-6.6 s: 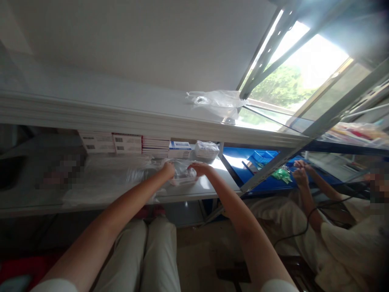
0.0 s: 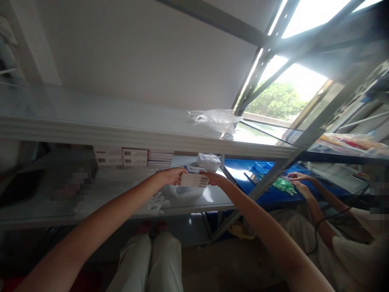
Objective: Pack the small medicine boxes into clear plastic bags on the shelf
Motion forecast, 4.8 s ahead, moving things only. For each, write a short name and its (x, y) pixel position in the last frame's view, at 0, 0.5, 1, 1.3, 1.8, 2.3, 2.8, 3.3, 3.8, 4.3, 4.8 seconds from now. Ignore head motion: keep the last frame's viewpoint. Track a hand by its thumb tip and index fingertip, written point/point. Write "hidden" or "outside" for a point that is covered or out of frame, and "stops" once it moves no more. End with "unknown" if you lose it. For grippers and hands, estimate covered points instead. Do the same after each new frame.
clear plastic bag: (185, 191) (185, 191) (185, 191) (185, 191) (194, 189) (193, 185) (190, 181) (192, 176) (189, 175) (191, 179) (190, 178)
left hand: (186, 174)/(189, 180) (185, 184)/(188, 186) (179, 193)/(179, 193) (184, 190)/(183, 192) (183, 196)/(181, 196) (175, 184)/(175, 185) (169, 169)/(172, 168) (174, 167)/(173, 166) (183, 159)/(185, 160) (197, 164)/(204, 161) (174, 166)/(179, 157)

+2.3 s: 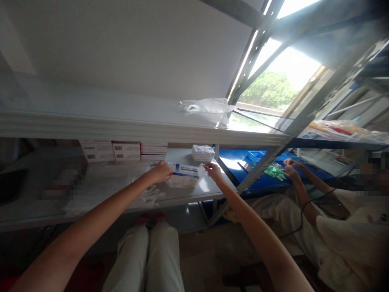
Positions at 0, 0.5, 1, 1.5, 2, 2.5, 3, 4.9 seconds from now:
clear plastic bag: (186, 176) (184, 172) (186, 168) (183, 166) (185, 171) stops
left hand: (170, 176)/(170, 177) (163, 162)/(166, 161) (168, 160)/(167, 159) (176, 151)/(178, 152) (191, 156)/(198, 152) (168, 159)/(172, 149) (171, 169)/(175, 170) (170, 172)/(174, 172)
right hand: (204, 166)/(204, 168) (204, 161)/(203, 163) (209, 154)/(207, 155) (202, 150)/(196, 152) (189, 165)/(186, 158) (206, 167)/(204, 163) (197, 179)/(195, 179) (200, 182)/(197, 181)

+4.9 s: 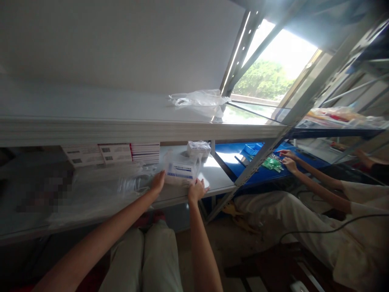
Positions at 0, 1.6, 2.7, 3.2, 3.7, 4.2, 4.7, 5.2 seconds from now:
left hand: (164, 172)/(169, 172) (183, 167)/(175, 151) (191, 159)/(194, 158) (192, 162)/(194, 160) (188, 166)/(188, 156) (186, 161)/(183, 163) (181, 161)/(182, 162) (170, 168)/(168, 172)
right hand: (196, 181)/(193, 179) (189, 161)/(197, 153) unknown

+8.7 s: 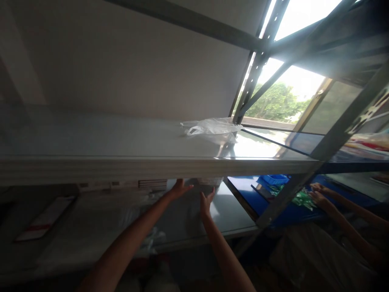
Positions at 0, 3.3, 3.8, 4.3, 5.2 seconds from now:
stack of white and blue medicine boxes: (198, 182) (213, 174) stops
clear plastic bag: (198, 182) (213, 173) stops
clear plastic bag: hidden (175, 225) (169, 220) (161, 222) (183, 222)
left hand: (192, 185)/(192, 175) (156, 199)/(160, 199) (150, 203)/(156, 199) (142, 204)/(150, 197) (166, 223)/(170, 222)
right hand: (202, 190)/(214, 186) (193, 220)/(191, 204) (176, 227)/(168, 227) (194, 229)/(180, 212) unknown

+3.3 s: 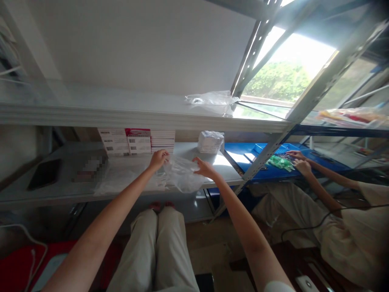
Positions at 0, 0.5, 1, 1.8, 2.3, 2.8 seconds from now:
clear plastic bag: (182, 174) (177, 170) (172, 172) (188, 173) stops
left hand: (167, 156)/(170, 156) (163, 160)/(167, 159) (157, 160)/(162, 156) (175, 173)/(178, 174) (181, 178)/(185, 171) (178, 184)/(182, 166)
right hand: (195, 172)/(193, 162) (183, 173)/(177, 174) (196, 176)/(185, 167) unknown

